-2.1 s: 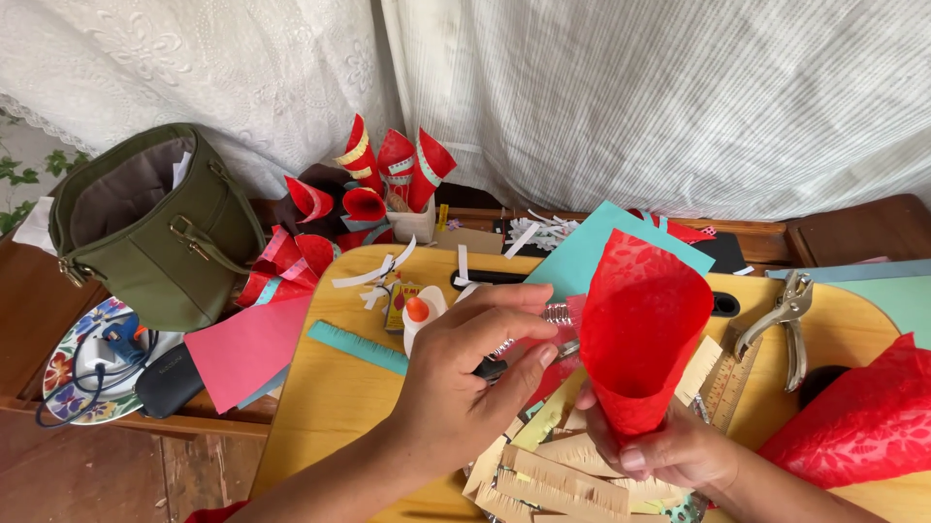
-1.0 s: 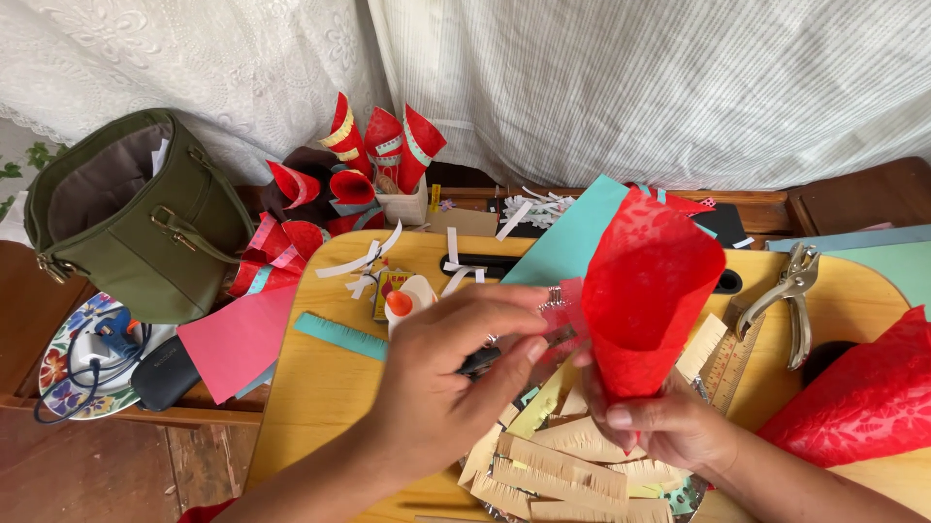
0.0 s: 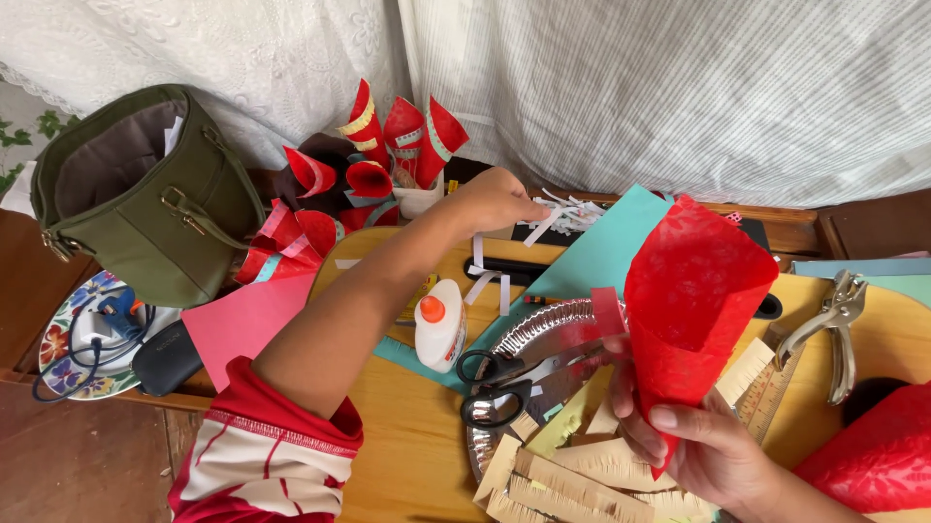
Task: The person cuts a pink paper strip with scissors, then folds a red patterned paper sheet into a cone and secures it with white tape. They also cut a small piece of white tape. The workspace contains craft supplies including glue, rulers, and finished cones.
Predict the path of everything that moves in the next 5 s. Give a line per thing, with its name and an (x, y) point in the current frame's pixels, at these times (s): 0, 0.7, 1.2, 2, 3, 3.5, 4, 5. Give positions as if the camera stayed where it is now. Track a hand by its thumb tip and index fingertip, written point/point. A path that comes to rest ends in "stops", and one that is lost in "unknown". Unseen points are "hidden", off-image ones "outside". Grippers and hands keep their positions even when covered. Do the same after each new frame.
red patterned paper cone: (687, 323) (660, 325) (627, 341) (636, 328) (644, 327) (658, 324) (677, 321) (663, 337)
narrow white tape strip: (543, 227) (534, 184) (605, 261) (628, 386) (639, 407) (649, 411) (658, 427) (655, 396)
left hand: (551, 213)/(520, 224) (530, 186)/(530, 190) (593, 279)/(562, 298) (600, 386)/(575, 391) (613, 422)/(598, 427) (634, 426)/(616, 435) (635, 447)/(618, 441) (640, 406)/(614, 406)
right hand: (658, 417)/(608, 349) (700, 367)/(609, 350) (643, 410)/(640, 320) (653, 405)/(672, 314) (651, 423)/(696, 315) (681, 412)/(721, 336) (681, 385)/(691, 342) (669, 407)/(684, 362)

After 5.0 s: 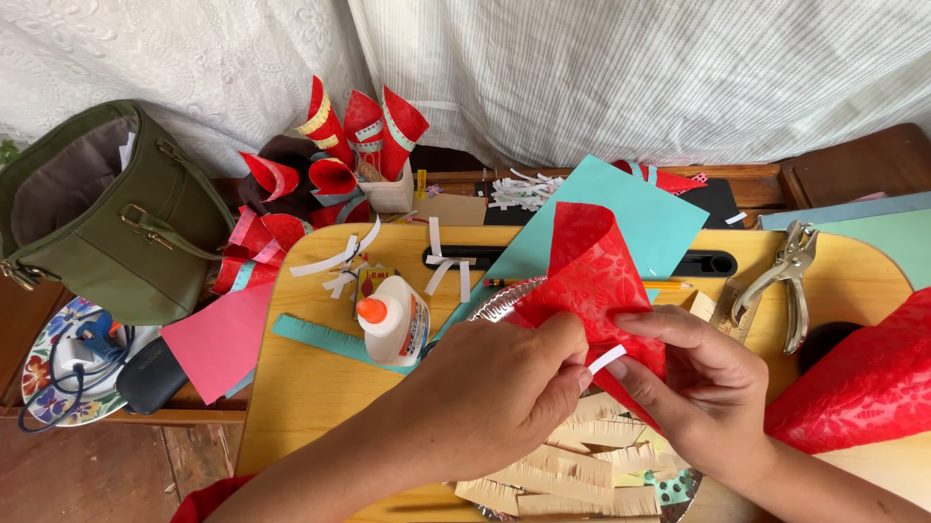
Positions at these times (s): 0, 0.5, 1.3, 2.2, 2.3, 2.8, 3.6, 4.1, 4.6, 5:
red patterned paper cone: (602, 302) (601, 304) (600, 308) (608, 313) (608, 313) (623, 312) (626, 317) (679, 275) (662, 283) (649, 291)
narrow white tape strip: (601, 360) (598, 357) (595, 357) (598, 358) (600, 357) (606, 353) (606, 357) (641, 308) (629, 322) (615, 332)
left hand: (579, 372)/(556, 374) (577, 366)/(553, 371) (572, 364)/(547, 369) (579, 366)/(554, 369) (583, 365)/(557, 368) (589, 356)/(566, 358) (585, 353)/(564, 352) (578, 314)/(563, 327) (605, 351)/(580, 279) (616, 359)/(595, 332)
right hand: (617, 369)/(627, 325) (615, 372)/(624, 325) (608, 374)/(620, 332) (612, 372)/(628, 339) (616, 370)/(628, 338) (629, 359)/(644, 333) (626, 367)/(641, 346) (688, 311)/(717, 288) (674, 329)/(698, 299) (660, 341)/(685, 313)

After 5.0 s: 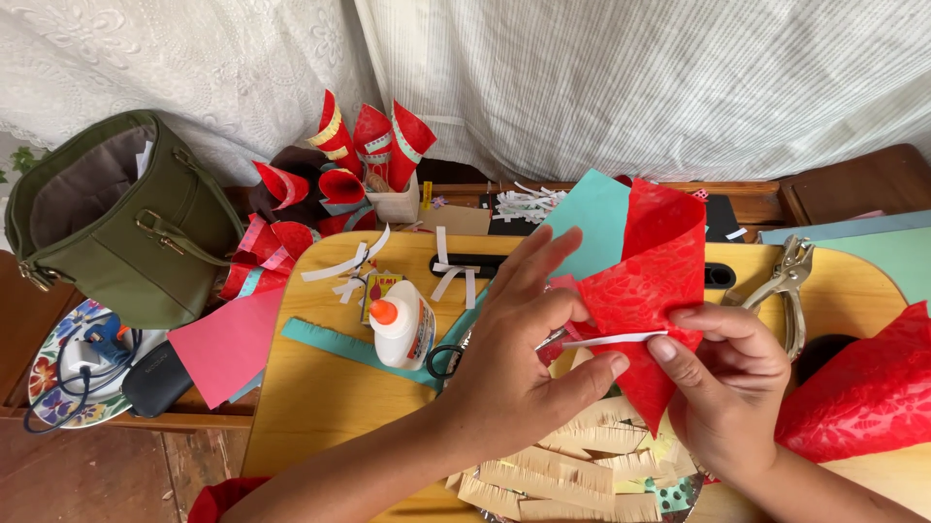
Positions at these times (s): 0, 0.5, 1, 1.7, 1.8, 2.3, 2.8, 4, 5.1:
red patterned paper cone: (650, 298) (651, 320) (658, 317) (627, 286) (622, 281) (643, 284) (646, 292) (618, 321) (567, 386)
narrow white tape strip: (617, 338) (639, 351) (626, 349) (631, 337) (633, 332) (623, 316) (621, 312) (610, 367) (586, 372)
left hand: (618, 361)/(598, 335) (622, 357)/(591, 364) (615, 355)/(601, 358) (604, 347)/(602, 346) (605, 343)/(601, 345) (601, 337)/(604, 321) (591, 349)/(594, 298) (579, 354)/(582, 355) (562, 358)/(587, 333)
right hand: (661, 348)/(686, 321) (642, 360)/(697, 279) (653, 350)/(690, 263) (674, 320)/(670, 250) (677, 324)/(663, 254) (656, 321)/(645, 295) (661, 327)/(653, 289) (641, 386)/(650, 324) (592, 384)/(585, 385)

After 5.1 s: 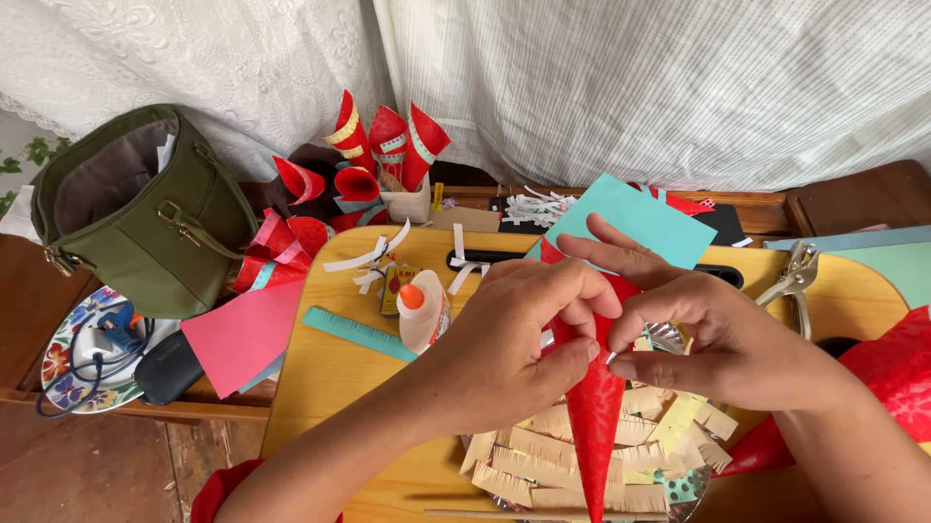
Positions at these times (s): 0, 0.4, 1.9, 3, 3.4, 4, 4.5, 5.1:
red patterned paper cone: (591, 370) (585, 376) (635, 290) (604, 394) (604, 374) (584, 346) (568, 347) (564, 355)
narrow white tape strip: (610, 357) (608, 355) (655, 299) (619, 379) (620, 374) (586, 360) (568, 356) (560, 370)
left hand: (588, 342)/(612, 319) (591, 346)/(609, 323) (586, 350)/(620, 280) (614, 360)/(600, 367) (599, 344)/(591, 351) (568, 335)/(556, 351) (535, 318)/(520, 334) (495, 333)/(514, 341)
right hand: (613, 370)/(607, 370) (618, 365)/(567, 337) (663, 301)/(661, 193) (631, 403)/(579, 253) (643, 406)/(580, 260) (693, 285)/(681, 272) (648, 334)/(667, 336) (672, 347)/(687, 352)

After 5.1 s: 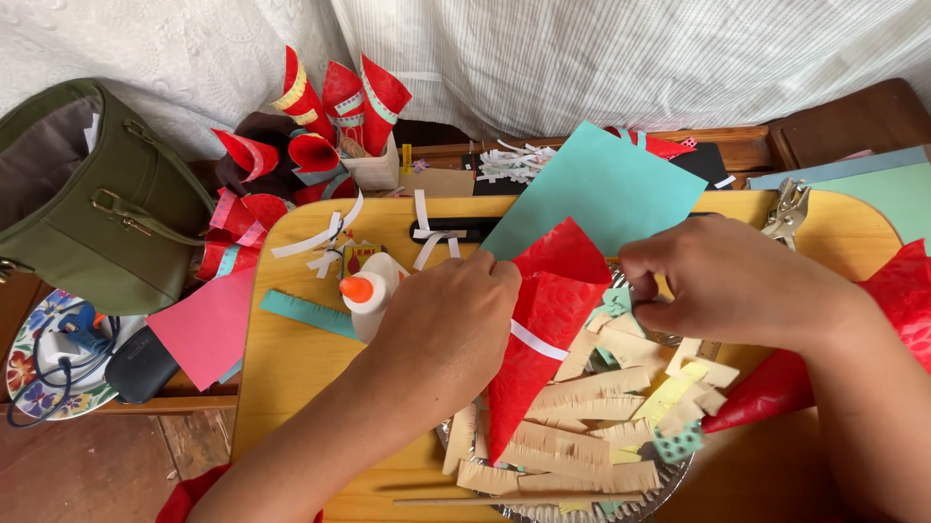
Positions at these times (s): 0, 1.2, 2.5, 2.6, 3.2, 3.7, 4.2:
red patterned paper cone: (541, 327) (611, 354) (656, 426) stops
narrow white tape strip: (538, 343) (618, 372) hidden hidden hidden hidden hidden
roll of white tape: hidden (817, 278) (602, 212) (597, 204) (580, 284) (568, 279) (574, 306)
mint green paper strip: hidden (690, 310) (697, 280) stops
left hand: (466, 309)/(487, 316) (566, 341)/(607, 290) (534, 271)/(557, 265) (538, 273)/(563, 245) (542, 275)/(565, 187) (541, 258)/(549, 219) (529, 246)/(537, 223)
right hand: (656, 307)/(672, 311) (816, 228)/(793, 181) (650, 231)/(640, 134) (637, 252)/(640, 132) (649, 287)/(600, 249) (637, 282)/(588, 230) (666, 333)/(659, 241)

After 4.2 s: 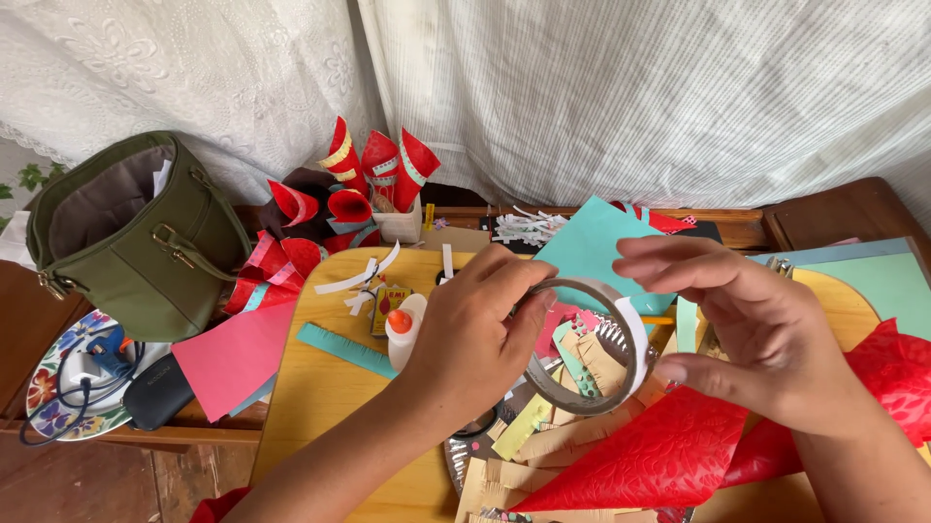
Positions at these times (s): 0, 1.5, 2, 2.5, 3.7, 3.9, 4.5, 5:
roll of white tape: (582, 346) (596, 351) (620, 328) (631, 325) (577, 387) (564, 404) (549, 425) (546, 427)
black-handled scissors: (495, 407) (495, 407) (500, 393) (503, 385) (446, 428) (442, 428) (459, 423) (464, 423)
left hand: (546, 293)/(553, 275) (564, 305)/(516, 338) (561, 339)/(551, 329) (446, 409)/(480, 373) (404, 474)/(399, 448) (413, 468)/(430, 429) (440, 455)/(469, 424) (444, 453)/(471, 416)
right hand: (659, 373)/(652, 294) (637, 364)/(635, 297) (634, 394)/(654, 264) (669, 384)/(673, 255) (605, 429)/(575, 319) (585, 445)/(554, 338) (561, 454)/(529, 362) (560, 462)/(530, 370)

